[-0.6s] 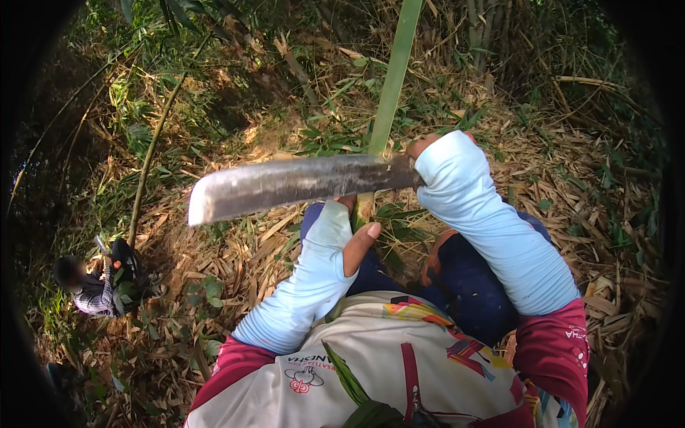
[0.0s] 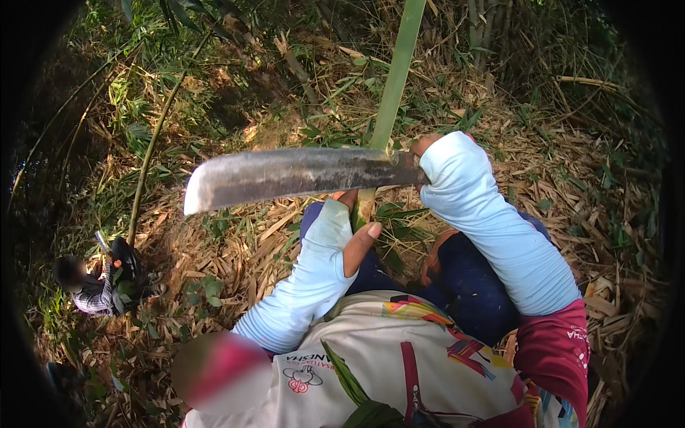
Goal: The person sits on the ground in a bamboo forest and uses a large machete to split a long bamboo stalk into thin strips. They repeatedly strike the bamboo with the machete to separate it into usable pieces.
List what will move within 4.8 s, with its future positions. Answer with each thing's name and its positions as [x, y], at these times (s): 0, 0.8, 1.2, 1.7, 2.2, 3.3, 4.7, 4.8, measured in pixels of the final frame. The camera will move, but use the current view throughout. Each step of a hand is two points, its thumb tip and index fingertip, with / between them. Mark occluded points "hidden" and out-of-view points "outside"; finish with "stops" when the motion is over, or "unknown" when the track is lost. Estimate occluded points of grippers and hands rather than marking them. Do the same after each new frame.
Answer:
large machete: [314, 172] [320, 194] [344, 115] [355, 130] [370, 117] [367, 114] [467, 18] [396, 61]
long green bamboo strip: [387, 109] [396, 104] [417, 97] [437, 96] [433, 93] [412, 106] [422, 141] [405, 126]
left hand: [375, 227]/[362, 189] [378, 228]/[359, 184] [388, 239]/[373, 200] [396, 243]/[387, 198] [388, 244]/[384, 203] [367, 248]/[370, 200] [371, 267]/[370, 220] [362, 264]/[356, 217]
right hand: [420, 181]/[415, 167] [423, 178]/[420, 161] [443, 149]/[445, 136] [464, 146]/[464, 130] [483, 138]/[474, 112] [462, 139]/[464, 127] [501, 97]/[506, 83] [473, 112]/[477, 99]

